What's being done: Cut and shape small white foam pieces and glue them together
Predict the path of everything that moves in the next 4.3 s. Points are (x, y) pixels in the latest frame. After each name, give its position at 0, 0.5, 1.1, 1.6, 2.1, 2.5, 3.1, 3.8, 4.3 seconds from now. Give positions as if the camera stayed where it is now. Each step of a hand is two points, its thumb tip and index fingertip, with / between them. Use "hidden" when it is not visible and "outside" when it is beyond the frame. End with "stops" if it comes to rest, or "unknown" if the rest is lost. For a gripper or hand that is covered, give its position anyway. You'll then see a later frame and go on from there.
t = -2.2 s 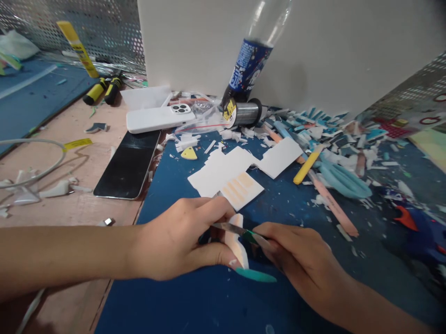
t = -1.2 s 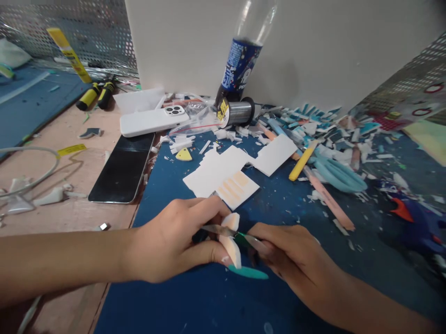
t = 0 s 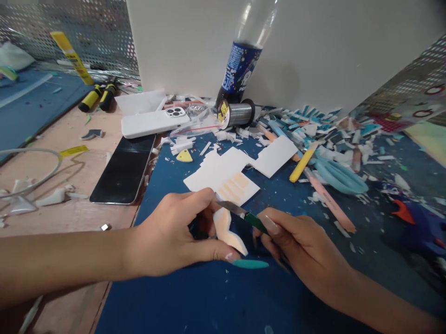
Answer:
green-handled craft knife: (251, 219) (246, 218) (248, 221) (247, 221) (247, 220) (244, 222) (243, 223) (262, 203) (253, 210)
left hand: (243, 254)/(218, 226) (240, 245)/(207, 223) (238, 247)/(225, 224) (237, 248)/(222, 237) (232, 242)/(225, 232) (234, 243)/(225, 237) (236, 244)/(231, 226) (230, 233)/(221, 218) (232, 232)/(232, 214)
right hand: (263, 221)/(264, 248) (257, 218)/(265, 248) (259, 222)/(266, 253) (259, 222)/(269, 254) (260, 226)/(267, 253) (258, 227)/(267, 254) (257, 229)/(262, 254) (273, 207)/(261, 232) (252, 235)/(243, 238)

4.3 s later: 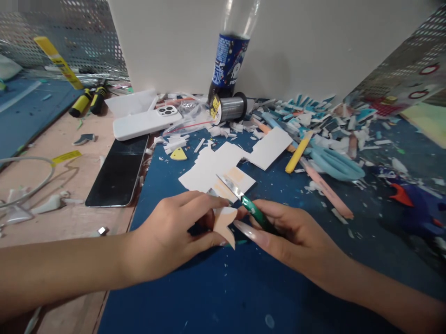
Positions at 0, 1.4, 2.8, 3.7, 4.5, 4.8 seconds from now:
green-handled craft knife: (247, 203) (256, 215) (251, 224) stops
small peach and white tail-shaped foam piece: (224, 224) (220, 209) stops
left hand: (228, 226)/(227, 208) (219, 214)/(231, 199) (219, 213)/(233, 193) (218, 214)/(228, 203) stops
right hand: (246, 227)/(240, 232) (265, 221)/(246, 208) (262, 226)/(247, 214) stops

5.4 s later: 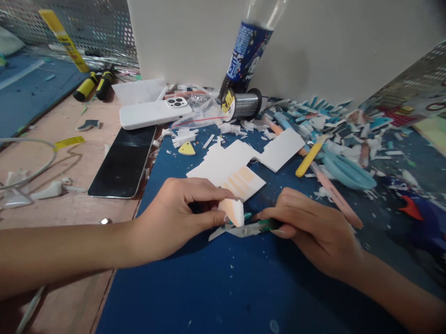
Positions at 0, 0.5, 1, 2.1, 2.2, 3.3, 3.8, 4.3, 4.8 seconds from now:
green-handled craft knife: (263, 226) (263, 227) (260, 229) (260, 236) (260, 236) (266, 235) (263, 237) (257, 240) (263, 238)
small peach and white tail-shaped foam piece: (233, 212) (233, 213) (233, 217) (234, 226) (234, 226) (236, 226) (236, 228) (235, 232) (237, 228)
left hand: (232, 215)/(241, 205) (231, 216)/(242, 206) (232, 218)/(241, 215) (234, 220)/(239, 223) (234, 220)/(240, 223) (230, 219)/(240, 218) (231, 218)/(240, 221) (227, 222)/(233, 225) (229, 225)/(238, 224)
right hand: (280, 228)/(260, 217) (279, 229)/(259, 218) (275, 230)/(259, 221) (273, 235)/(256, 225) (273, 236)/(256, 225) (278, 233)/(261, 223) (274, 232)/(260, 224) (274, 235)/(260, 227) (279, 238)/(263, 227)

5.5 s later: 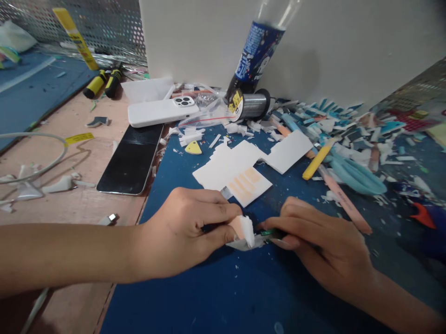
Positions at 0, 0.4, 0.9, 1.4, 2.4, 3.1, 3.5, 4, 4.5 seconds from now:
left hand: (233, 221)/(242, 225) (233, 222)/(240, 229) (236, 225)/(241, 233) (238, 225)/(243, 234) (232, 224)/(241, 229) (240, 230)/(239, 242) (240, 227)/(240, 235) (243, 235)/(248, 238) (241, 227)/(244, 234)
right hand: (280, 237)/(264, 228) (279, 237)/(264, 226) (276, 234)/(263, 224) (283, 232)/(268, 226) (277, 227)/(263, 222) (282, 230)/(265, 222) (283, 231)/(268, 223) (287, 238)/(269, 225) (281, 230)/(265, 221)

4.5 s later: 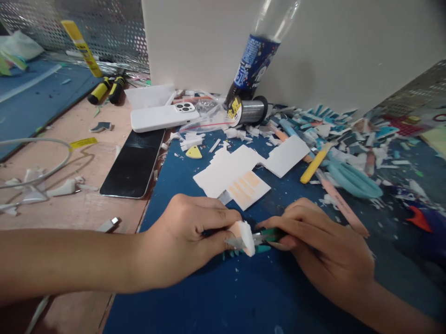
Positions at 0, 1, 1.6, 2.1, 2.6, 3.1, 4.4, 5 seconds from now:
green-handled craft knife: (268, 236) (269, 239) (269, 237) (298, 221) (270, 231) (267, 236) (305, 178) (303, 182)
small peach and white tail-shaped foam piece: (244, 236) (249, 243) (249, 247) (243, 238) (248, 245) (248, 248) hidden hidden
left hand: (240, 230)/(243, 237) (246, 241)/(256, 247) (251, 255)/(257, 260) (243, 243)/(245, 249) (238, 242)/(231, 256) (243, 247)/(248, 249) (220, 206)/(223, 171) (229, 230)/(234, 193)
right hand: (280, 233)/(264, 224) (282, 232)/(265, 225) (276, 232)/(264, 224) (301, 217)/(277, 219) (262, 233)/(263, 241) (269, 230)/(272, 245) (304, 181)/(305, 176) (303, 184)/(298, 177)

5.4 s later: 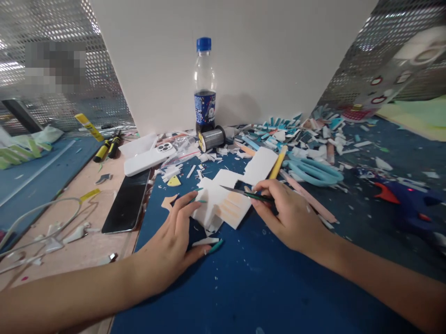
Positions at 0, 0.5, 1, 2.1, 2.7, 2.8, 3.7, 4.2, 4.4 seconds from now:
green-handled craft knife: (252, 195) (243, 200) (269, 180) (291, 167) (280, 166) (282, 163) (283, 170) (285, 168) (269, 173)
white foam sheet with orange stripes: (224, 193) (224, 193) (224, 193) (224, 193) (224, 193) (224, 193) (229, 160) (212, 173) (212, 186)
thin white foam offcut: (206, 241) (207, 229) (216, 208) hidden hidden hidden hidden hidden hidden
left hand: (207, 238)/(203, 208) (211, 229)/(197, 222) (209, 215)/(194, 213) (184, 221)/(181, 205) (225, 198)/(227, 183) (226, 199)/(229, 186) (225, 171)/(222, 157) (211, 210)/(194, 171) (208, 229)/(188, 188)
right hand: (254, 196)/(255, 191) (248, 201)/(251, 207) (258, 188)/(258, 184) (269, 172)/(264, 159) (270, 176)/(259, 167) (272, 174)/(262, 167) (274, 173)/(264, 169) (286, 170)/(271, 177) (276, 176)/(270, 182)

